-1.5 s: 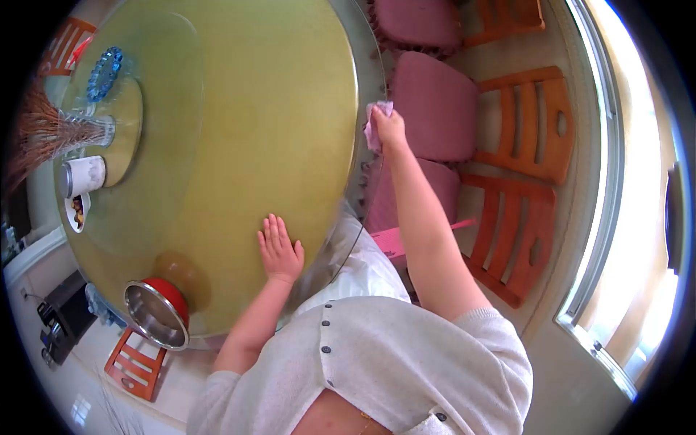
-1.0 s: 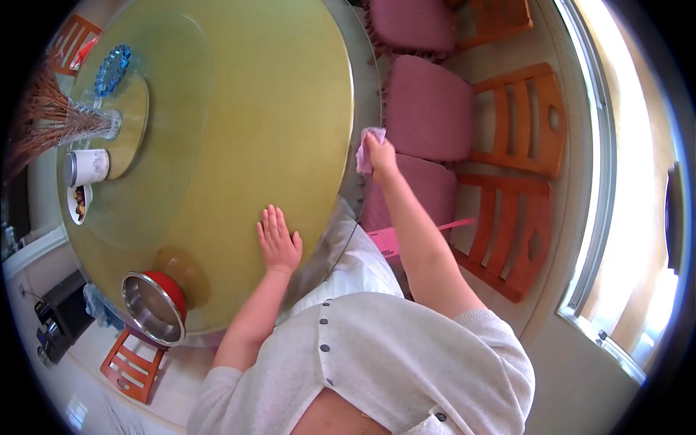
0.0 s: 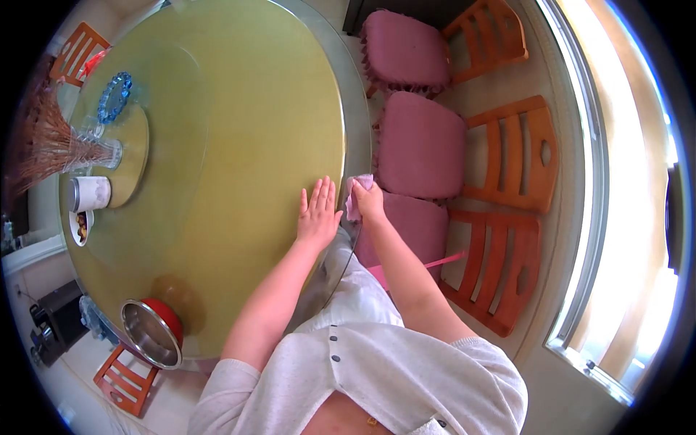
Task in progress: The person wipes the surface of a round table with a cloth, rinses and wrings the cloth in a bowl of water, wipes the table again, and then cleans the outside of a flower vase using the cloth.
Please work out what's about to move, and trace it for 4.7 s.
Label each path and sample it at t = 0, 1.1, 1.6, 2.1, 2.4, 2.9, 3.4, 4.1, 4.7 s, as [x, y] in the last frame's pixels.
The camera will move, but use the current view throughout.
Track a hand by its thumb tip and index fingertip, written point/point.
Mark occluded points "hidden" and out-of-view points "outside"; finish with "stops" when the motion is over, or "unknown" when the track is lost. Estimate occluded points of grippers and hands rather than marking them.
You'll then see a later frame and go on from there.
small pink-purple cloth: [357, 195] [350, 79] [332, 41] [336, 57] [318, 24] [341, 63] [356, 157] [361, 177] [338, 263]
left hand: [340, 214]/[330, 183] [335, 120]/[322, 92] unknown
right hand: [352, 180]/[353, 182] [339, 68]/[343, 75] [327, 40]/[339, 38] [328, 70]/[339, 50] [310, 21]/[324, 19] [334, 73]/[345, 53] [341, 175]/[353, 148] [350, 183]/[372, 167] [334, 256]/[333, 255]

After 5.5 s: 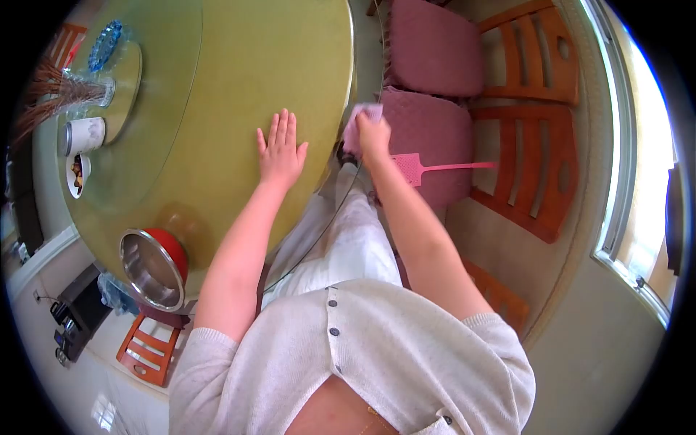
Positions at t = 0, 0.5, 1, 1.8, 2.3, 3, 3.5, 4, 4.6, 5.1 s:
small pink-purple cloth: [360, 125] [341, 181] [377, 40] [343, 72] [334, 78] [371, 25] [358, 155] [354, 149] [369, 129] [364, 131]
left hand: [304, 144]/[291, 114] [303, 146]/[291, 117] [301, 145]/[289, 114] [303, 146]/[288, 116] [301, 147]/[287, 116] [301, 147]/[287, 115] [302, 146]/[289, 115] [303, 156]/[286, 127] stops
right hand: [359, 111]/[358, 114] [342, 171]/[341, 172] [367, 35]/[381, 43] [330, 94]/[338, 62] [321, 102]/[326, 66] [368, 20]/[370, 24] [356, 147]/[352, 153] [350, 135]/[349, 136] [384, 116]/[364, 113] [371, 119]/[355, 113]

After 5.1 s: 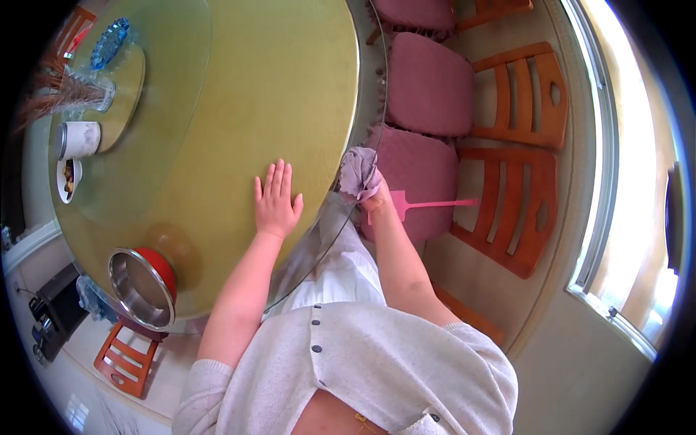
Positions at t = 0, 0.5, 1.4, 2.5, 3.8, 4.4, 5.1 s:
small pink-purple cloth: [359, 173] [368, 149] [377, 79] [341, 209] [368, 128] [335, 224] [373, 105]
right hand: [366, 162]/[352, 155] [401, 140]/[371, 128] [409, 77]/[379, 68] [361, 202]/[340, 194] [388, 115]/[370, 112] [347, 220]/[338, 211] [379, 87]/[377, 94]

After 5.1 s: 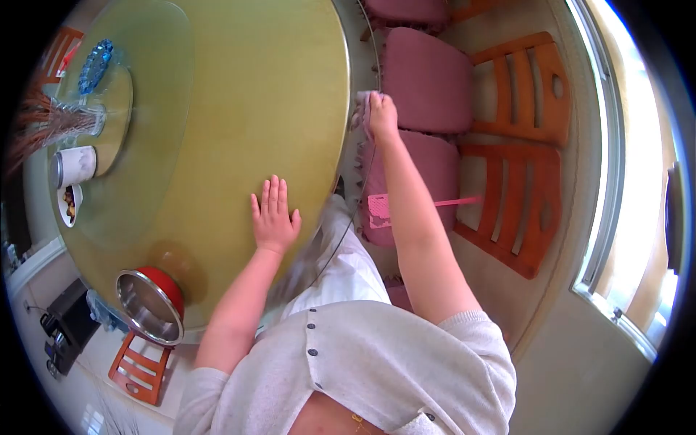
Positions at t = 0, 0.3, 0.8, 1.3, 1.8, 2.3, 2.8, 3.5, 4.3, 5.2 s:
small pink-purple cloth: [367, 111] [375, 70] [341, 204] [364, 98] [353, 29] [339, 153] [294, 274] [303, 234] [271, 273] [208, 277]
left hand: [293, 211]/[280, 181] [294, 213]/[279, 181] [294, 211]/[280, 182] [294, 212]/[279, 181] [292, 212]/[276, 181] [289, 213]/[275, 187] [276, 257]/[262, 236] [295, 276]/[281, 254] [290, 296]/[266, 278] [210, 265]/[187, 277]
right hand: [372, 91]/[371, 98] [363, 81]/[383, 71] [319, 235]/[331, 206] [341, 127]/[352, 98] [338, 50]/[349, 26] [321, 185]/[322, 152] [286, 307]/[271, 290] [301, 270]/[288, 243] [294, 303]/[273, 290] [273, 284]/[245, 275]

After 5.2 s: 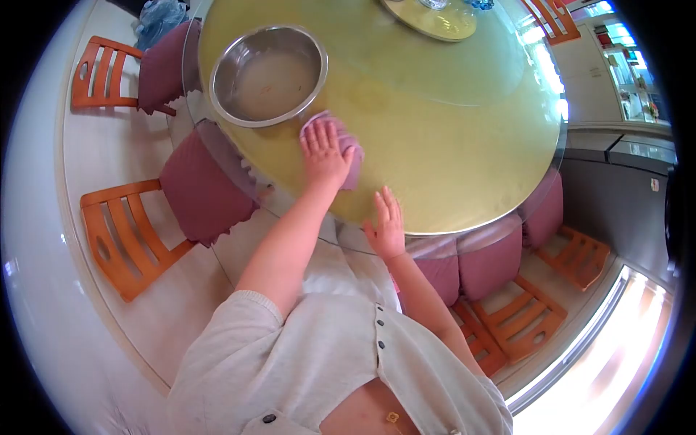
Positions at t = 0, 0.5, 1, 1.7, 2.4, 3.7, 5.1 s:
small pink-purple cloth: [333, 147] [342, 206] [311, 222] [293, 209] [290, 207] [216, 157] [255, 146]
left hand: [349, 147]/[325, 121] [359, 223]/[343, 196] [327, 232]/[299, 228] [279, 196]/[281, 196] [292, 200]/[286, 206] [212, 143]/[220, 144] [268, 142]/[248, 127]
right hand: [368, 221]/[375, 193] [368, 217]/[365, 191] [337, 240]/[319, 227] [333, 236]/[312, 225] [336, 208]/[321, 189] [346, 208]/[335, 186] [350, 205]/[338, 183]

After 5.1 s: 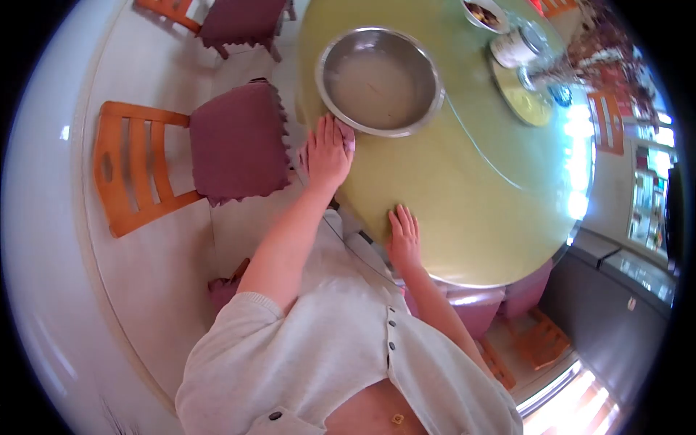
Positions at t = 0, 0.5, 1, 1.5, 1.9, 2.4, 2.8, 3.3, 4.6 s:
small pink-purple cloth: [332, 141] [398, 187] [451, 221] [464, 172] [485, 238] [426, 260] [454, 226] [459, 220] [473, 242]
left hand: [347, 144]/[334, 119] [405, 197]/[404, 168] [453, 228]/[460, 202] [469, 182]/[469, 155] [484, 248]/[499, 228] [416, 269]/[440, 249] [451, 236]/[467, 215] [427, 249]/[444, 224] [356, 199]/[383, 176]
right hand: [395, 235]/[395, 211] [437, 269]/[442, 254] [457, 271]/[469, 256] [452, 274]/[463, 260] [481, 276]/[493, 266] [452, 281]/[462, 270] [455, 264]/[468, 251] [428, 225]/[456, 214] [471, 221]/[489, 232]

